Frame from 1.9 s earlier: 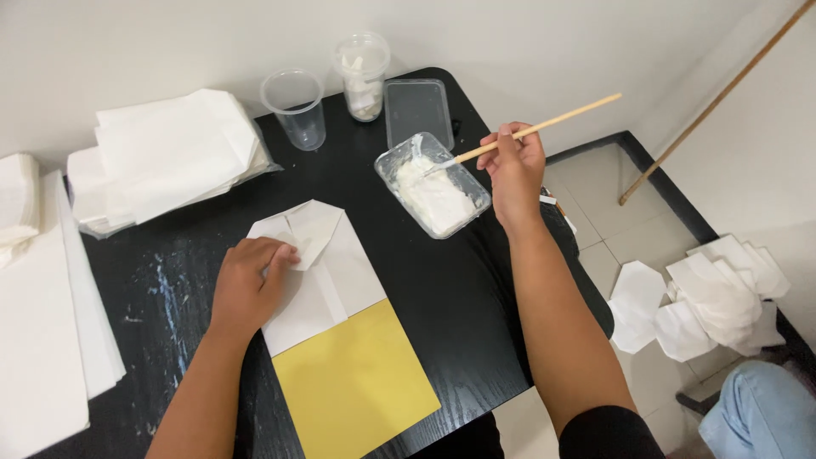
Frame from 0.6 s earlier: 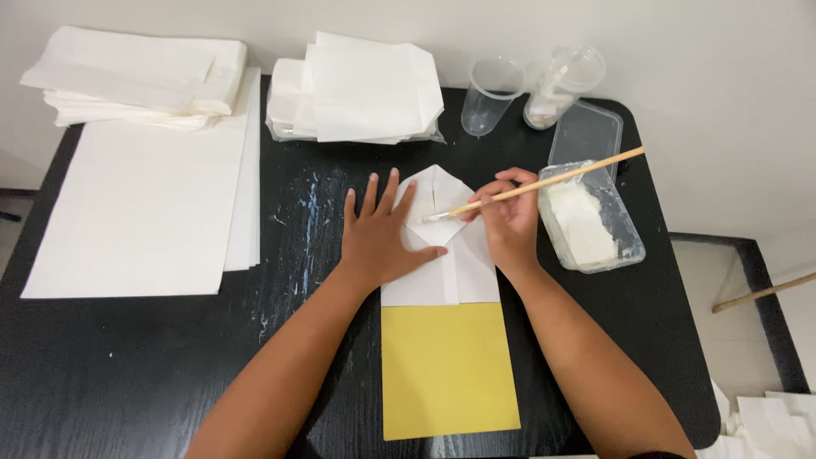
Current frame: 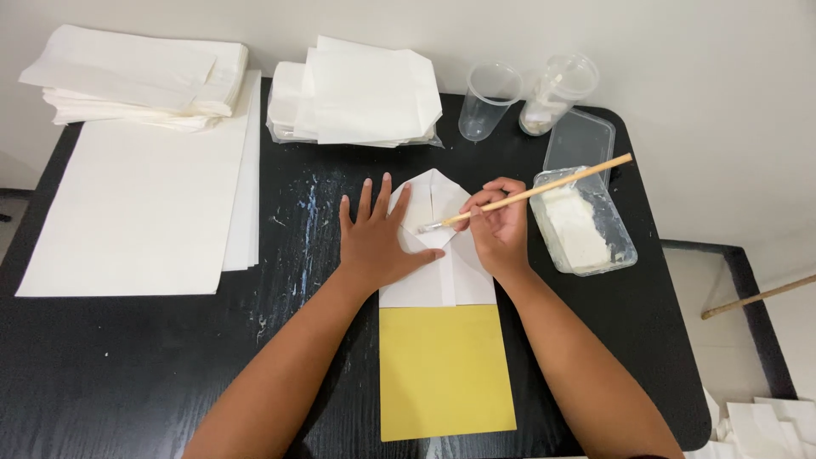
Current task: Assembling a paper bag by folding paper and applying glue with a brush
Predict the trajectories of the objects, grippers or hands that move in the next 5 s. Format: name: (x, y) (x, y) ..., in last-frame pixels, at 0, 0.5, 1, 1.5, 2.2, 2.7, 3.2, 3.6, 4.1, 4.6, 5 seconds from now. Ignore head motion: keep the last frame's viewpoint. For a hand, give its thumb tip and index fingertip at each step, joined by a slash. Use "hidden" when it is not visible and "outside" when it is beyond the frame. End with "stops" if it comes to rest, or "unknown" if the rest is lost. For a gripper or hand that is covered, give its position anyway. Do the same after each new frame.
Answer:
long wooden glue brush: (525, 194) (525, 196) (522, 194) (533, 193) (520, 190) (538, 188) (530, 183) (535, 182) (561, 179) (537, 193) (538, 192)
left hand: (439, 254)/(408, 186) (440, 254)/(408, 187) (439, 253)/(407, 189) (438, 255)/(407, 192) (437, 255)/(406, 193) (436, 276)/(435, 232) stops
right hand: (472, 207)/(489, 188) (473, 206)/(490, 189) (472, 212)/(490, 191) (480, 215)/(499, 190) (469, 208)/(485, 188) (495, 203)/(514, 178) (490, 197)/(507, 183) (496, 192)/(511, 180) (513, 191)/(530, 176) (498, 204)/(510, 180) (499, 205)/(512, 182)

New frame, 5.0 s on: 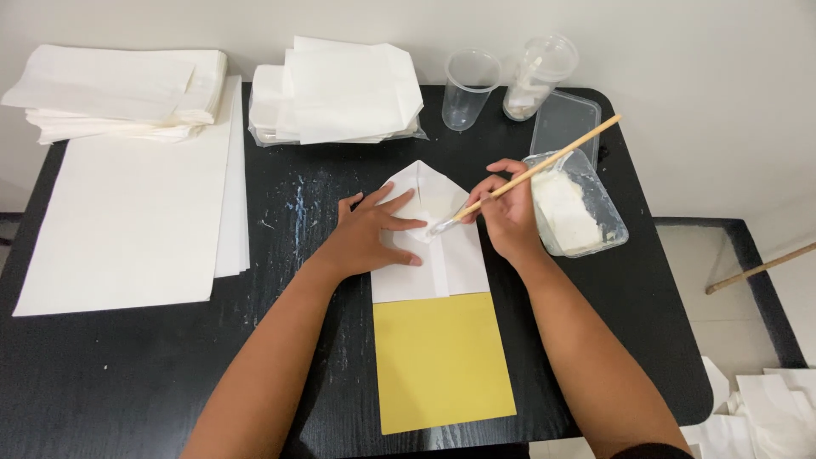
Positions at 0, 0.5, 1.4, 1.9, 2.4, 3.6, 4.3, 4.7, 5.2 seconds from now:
long wooden glue brush: (524, 176) (544, 170) (557, 170) (527, 173) (553, 179) (567, 193) (580, 205) stops
left hand: (425, 268)/(423, 226) (424, 268)/(423, 225) (425, 269)/(422, 226) (424, 269)/(422, 226) (426, 270)/(423, 226) (417, 267)/(423, 228) (414, 253)/(425, 214) (413, 228)/(416, 198) (511, 329)/(517, 250)
right hand: (486, 192)/(497, 169) (497, 186)/(510, 166) (504, 179)/(520, 166) (483, 189)/(496, 177) (522, 174)/(507, 176) (564, 204)/(560, 178) (472, 217)/(469, 198) (450, 224)/(443, 209) (442, 222)/(438, 201)

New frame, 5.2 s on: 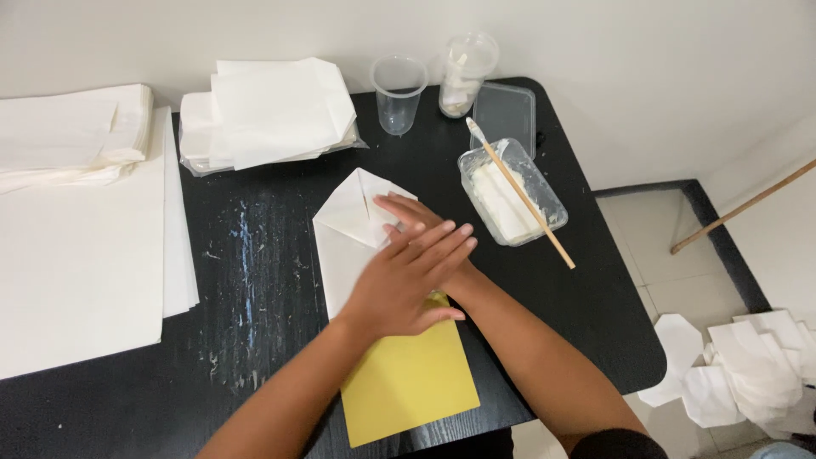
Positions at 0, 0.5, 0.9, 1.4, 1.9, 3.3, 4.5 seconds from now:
left hand: (458, 324)/(453, 247) (292, 209)/(374, 170) (293, 203)/(359, 172) (336, 246)/(350, 208) (352, 248)/(358, 226) (342, 243)/(339, 233) (342, 240)/(345, 228)
right hand: (385, 228)/(380, 207) (396, 223)/(386, 206) (384, 232)/(373, 213) (399, 237)/(376, 218) (389, 235)/(379, 219) (381, 231)/(361, 211) (382, 227)/(367, 213)

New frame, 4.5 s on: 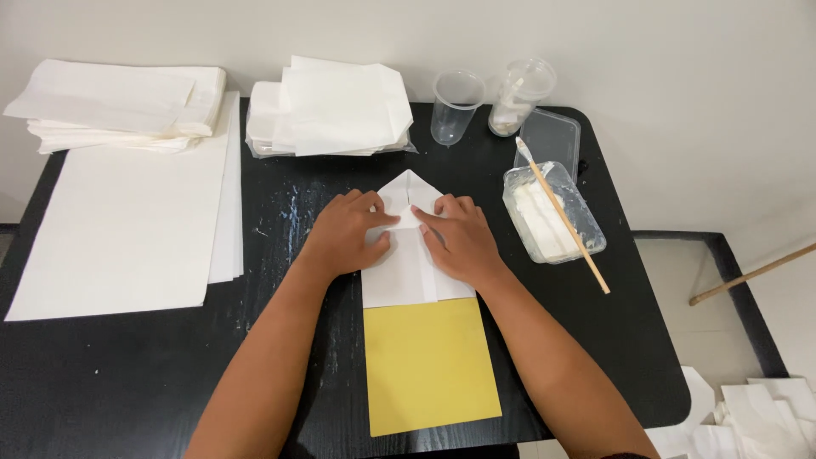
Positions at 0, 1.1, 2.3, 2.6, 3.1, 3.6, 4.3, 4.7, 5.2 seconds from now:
long wooden glue brush: (562, 214) (562, 214) (562, 214) (562, 214) (562, 214) (562, 214) (552, 202) (544, 203) (565, 201)
right hand: (426, 230)/(412, 215) (433, 225)/(434, 232) (422, 230)/(408, 211) (437, 238)/(429, 229) (436, 235)/(427, 222) (443, 230)/(438, 217) (540, 198)/(557, 182) (541, 215)/(558, 211) (572, 184)/(559, 178)

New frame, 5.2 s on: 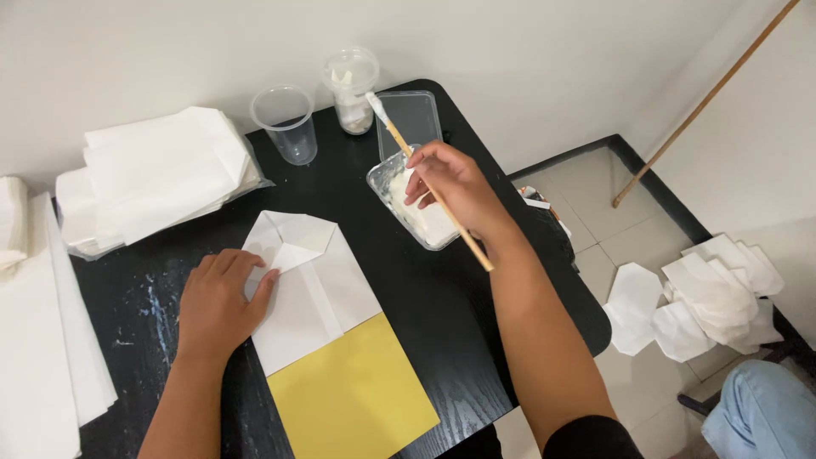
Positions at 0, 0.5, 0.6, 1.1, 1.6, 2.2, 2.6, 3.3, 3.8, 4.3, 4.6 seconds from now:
long wooden glue brush: (428, 181) (460, 120) (447, 126) (464, 118) (512, 117) (477, 133) (365, 145) (349, 171) (333, 170) stops
white and yellow folded paper bag: (325, 340) (325, 340) (325, 340) (325, 340) (330, 343) (339, 349) stops
left hand: (268, 271)/(260, 267) (269, 271)/(259, 265) (269, 271)/(259, 265) (269, 271)/(260, 263) (286, 274)/(261, 230) (294, 270)/(278, 234) (298, 269)/(286, 241) (346, 284)/(312, 234) (348, 280)/(317, 235) (349, 284)/(316, 235) (353, 291)/(319, 237)
right hand: (423, 164)/(411, 162) (435, 150)/(430, 157) (430, 152)/(431, 161) (442, 145)/(437, 159) (494, 124)/(472, 135) (427, 142)/(444, 133) (322, 162)/(339, 149) (305, 196)/(320, 175) (297, 190)/(312, 171) (304, 183)/(316, 171) (300, 190)/(315, 175)

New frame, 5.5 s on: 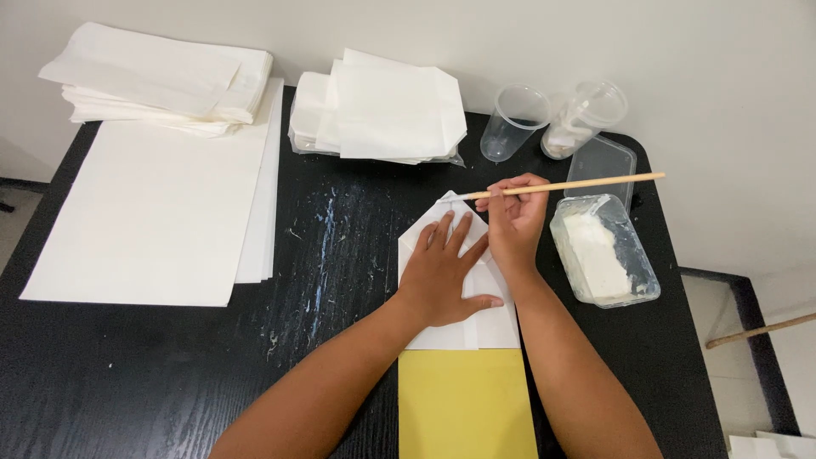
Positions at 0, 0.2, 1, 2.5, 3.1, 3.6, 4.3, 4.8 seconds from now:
long wooden glue brush: (551, 187) (540, 187) (562, 187) (564, 199) (573, 204) (568, 205) (580, 205) (575, 201)
left hand: (505, 303)/(487, 238) (504, 305)/(486, 239) (504, 302)/(487, 239) (501, 295)/(485, 238) (498, 292)/(483, 237) (493, 291)/(480, 237) (497, 284)/(476, 235) (494, 283)/(476, 235)
right hand: (494, 190)/(514, 182) (485, 194)/(507, 183) (504, 186)/(522, 181) (504, 194)/(524, 189) (506, 201)/(526, 195) (504, 201)/(523, 193) (513, 203)/(533, 194) (514, 205)/(528, 194)

